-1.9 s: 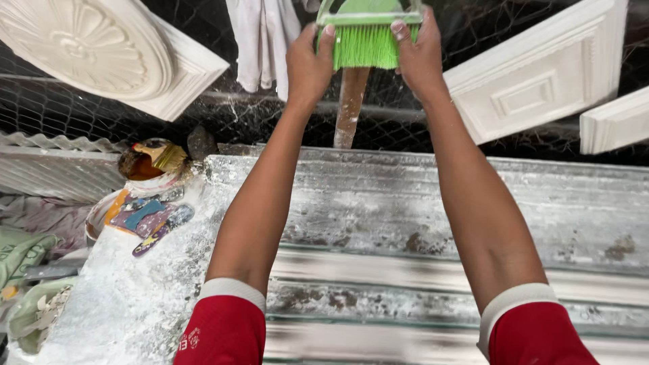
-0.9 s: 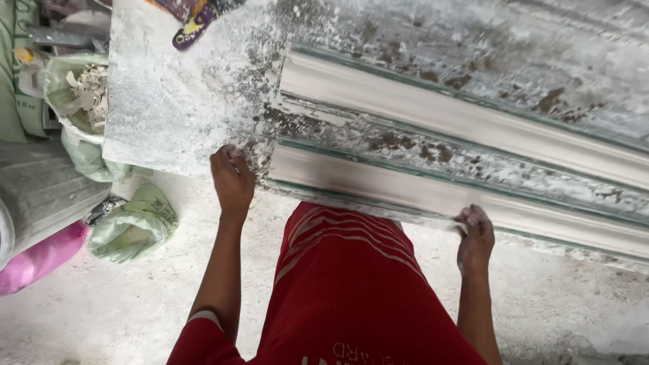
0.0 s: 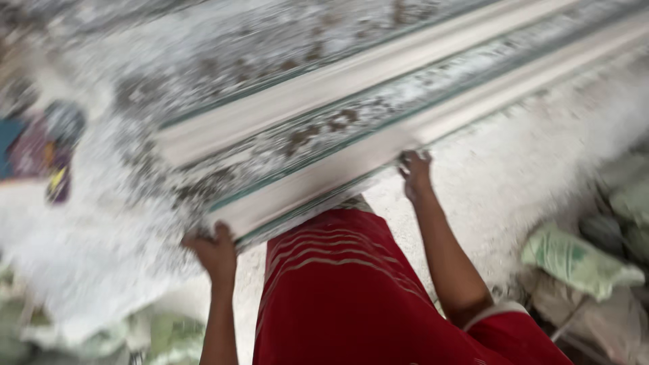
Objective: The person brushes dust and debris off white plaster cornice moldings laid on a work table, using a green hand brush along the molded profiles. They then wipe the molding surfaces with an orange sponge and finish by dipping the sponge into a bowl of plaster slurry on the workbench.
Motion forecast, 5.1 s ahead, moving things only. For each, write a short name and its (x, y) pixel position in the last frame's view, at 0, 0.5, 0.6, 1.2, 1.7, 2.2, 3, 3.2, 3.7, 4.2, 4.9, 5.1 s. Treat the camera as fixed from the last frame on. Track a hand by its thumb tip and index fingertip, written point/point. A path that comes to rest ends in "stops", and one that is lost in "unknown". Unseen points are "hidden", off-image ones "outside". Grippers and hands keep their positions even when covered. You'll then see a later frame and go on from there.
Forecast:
long plaster cornice mold with green edges: (411, 132) (419, 132) (420, 131) (421, 123) (388, 144) (417, 124) (462, 96) (463, 101) (462, 127) (457, 122) (437, 109) (410, 121)
left hand: (220, 223)/(197, 228) (207, 220)/(199, 228) (202, 218)/(206, 228) (194, 215)/(195, 228) (197, 232)/(207, 232) (331, 201)/(322, 192) (345, 161)/(353, 136) (338, 166)/(353, 142) (298, 215)/(314, 186) (297, 205)/(304, 179) (300, 156)/(298, 141) (302, 154)/(297, 138)
right hand: (409, 150)/(422, 145) (421, 138)/(411, 150) (419, 136)/(413, 150) (422, 131)/(418, 144) (426, 133)/(419, 141) (423, 125)/(420, 140) (560, 80)/(541, 80) (565, 53)/(551, 55) (535, 86)/(537, 99) (532, 77)/(529, 90) (494, 45)/(550, 38) (496, 35)/(553, 30)

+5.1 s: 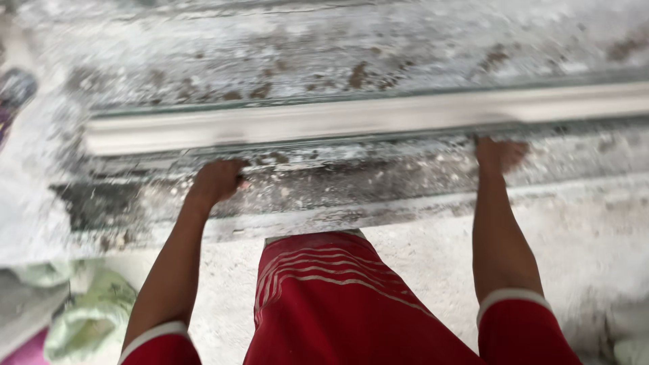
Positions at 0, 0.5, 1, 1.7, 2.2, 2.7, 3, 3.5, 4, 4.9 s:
long plaster cornice mold with green edges: (355, 185) (372, 179) stops
long plaster cornice mold with green edges: (360, 118) (293, 121) (249, 117) (298, 112) (305, 109) (332, 101) (371, 97) (396, 111) (371, 125) (370, 64)
left hand: (247, 180)/(250, 163) (204, 155)/(208, 150) (128, 150)/(96, 147) (98, 145)/(73, 140) (114, 133)/(70, 122) (285, 144)/(293, 106) (276, 129)/(287, 110) (267, 140)/(277, 120) (252, 156)/(258, 137) (270, 80)/(263, 67)
right hand: (486, 127)/(545, 141) (399, 113)/(400, 122) (355, 136)/(356, 136) (383, 153)/(388, 162) (367, 125)/(369, 136) (348, 107)/(351, 123) (411, 131)/(400, 131) (543, 100)/(556, 107) (529, 109)/(532, 117) (530, 47)/(551, 55)

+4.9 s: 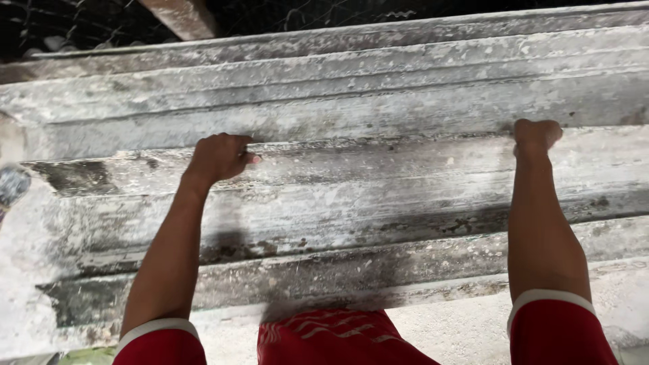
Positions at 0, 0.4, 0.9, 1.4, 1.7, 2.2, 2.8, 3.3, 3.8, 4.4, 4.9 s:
long plaster cornice mold with green edges: (355, 269) (355, 269) (355, 269) (355, 269) (355, 269) (355, 269) (338, 265) (392, 263) (486, 251) (495, 253) (505, 244)
long plaster cornice mold with green edges: (355, 162) (360, 152) (352, 145) (343, 144) (341, 141) (335, 129) (390, 85) stops
left hand: (259, 160)/(253, 145) (248, 148)/(248, 129) (246, 143)/(239, 123) (249, 140)/(239, 123) (254, 135)/(244, 121) (264, 111)/(253, 97) (309, 240)/(302, 231) (362, 241)/(352, 225) (361, 249)/(355, 228) (356, 255)/(345, 236) (355, 249)/(342, 241)
right hand: (520, 121)/(542, 129) (505, 105)/(536, 114) (494, 101)/(530, 99) (497, 119)/(507, 112) (508, 115)/(519, 102) (425, 171)/(432, 155) (379, 231)/(385, 209) (443, 223)/(464, 205) (570, 219)/(579, 197) (603, 223)/(598, 209) (640, 211)/(634, 199)

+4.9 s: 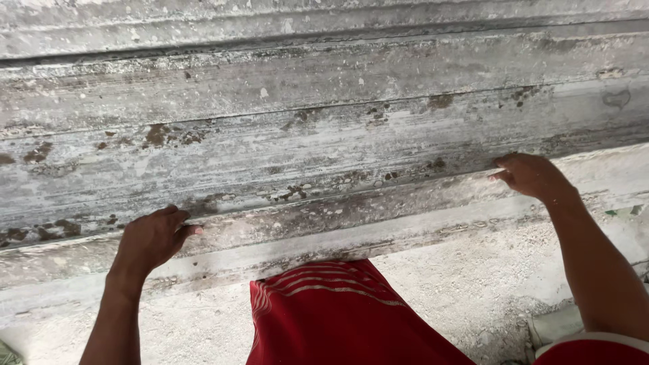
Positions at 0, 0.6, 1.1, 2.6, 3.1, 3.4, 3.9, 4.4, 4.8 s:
long plaster cornice mold with green edges: (340, 210) (330, 102) (320, 86) (279, 87) (246, 85) (251, 83) (114, 82) stops
left hand: (197, 228)/(187, 220) (188, 109)/(167, 104) (191, 94)/(177, 86) (206, 135)/(190, 55) (198, 132)/(191, 46) (199, 101)/(184, 34) (207, 229)/(191, 206) (43, 325)/(29, 305) outside
right hand: (496, 175)/(493, 165) (510, 73)/(515, 57) (491, 58)/(496, 41) (366, 99)/(368, 50) (335, 111)/(318, 48) (326, 107)/(319, 50) (233, 197)/(232, 193) (17, 323)/(21, 302) outside

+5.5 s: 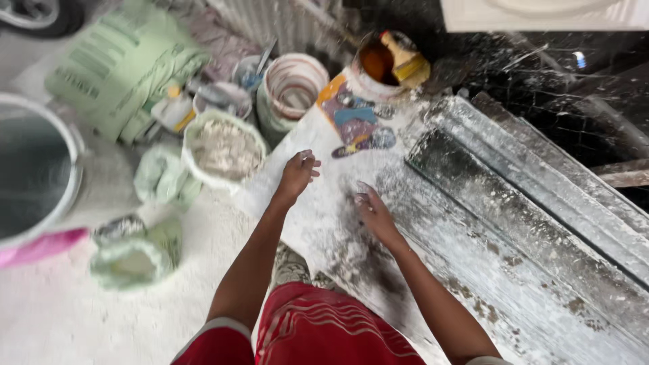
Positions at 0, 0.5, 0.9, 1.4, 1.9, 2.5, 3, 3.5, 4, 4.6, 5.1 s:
flat orange scraper pad: (331, 91) (338, 95) (342, 107) (313, 152) (291, 160) (289, 164) (291, 175) (338, 201) (370, 214) (392, 231) (383, 227)
putty knife with purple and yellow handle: (363, 144) (372, 144) (377, 149) (368, 177) (319, 180) (345, 188) (367, 136) stops
left hand: (311, 154)/(312, 147) (335, 104)/(323, 107) (335, 99)/(330, 101) (298, 130)/(293, 129) (280, 148)/(274, 140) (278, 152)/(278, 140) (286, 165)/(285, 152) (337, 195)/(342, 181) (374, 207)/(381, 195) (403, 226)/(410, 216) (375, 222)/(382, 209)
right hand: (358, 201)/(359, 181) (342, 163)/(350, 151) (359, 170)/(366, 162) (348, 203)/(354, 196) (290, 215)/(298, 199) (311, 222)/(321, 207) (340, 176)/(355, 159) (408, 304)/(428, 301) (436, 303)/(457, 304) (435, 310)/(454, 311) (442, 315)/(459, 314)

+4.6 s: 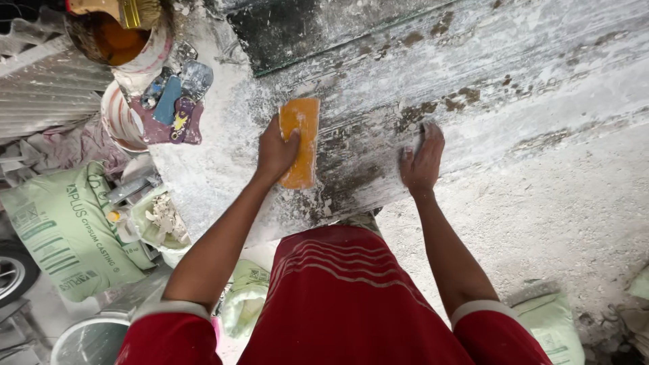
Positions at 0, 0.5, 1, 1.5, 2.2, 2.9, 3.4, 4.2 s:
flat orange scraper pad: (299, 143) (291, 148) (355, 166) (384, 185) (545, 133) (444, 117) (459, 76) (558, 16)
left hand: (310, 121)/(306, 104) (288, 146)/(283, 128) (345, 162)/(341, 150) (385, 203)/(402, 199) (555, 147)/(562, 144) (447, 102)/(438, 79) (459, 66)/(453, 62) (560, 10)/(557, 2)
right hand: (411, 144)/(430, 122) (418, 142)/(433, 121) (428, 143)/(444, 120) (492, 204)/(509, 193) (531, 224)/(543, 213) (531, 140)/(547, 123) (599, 109)/(615, 92) outside

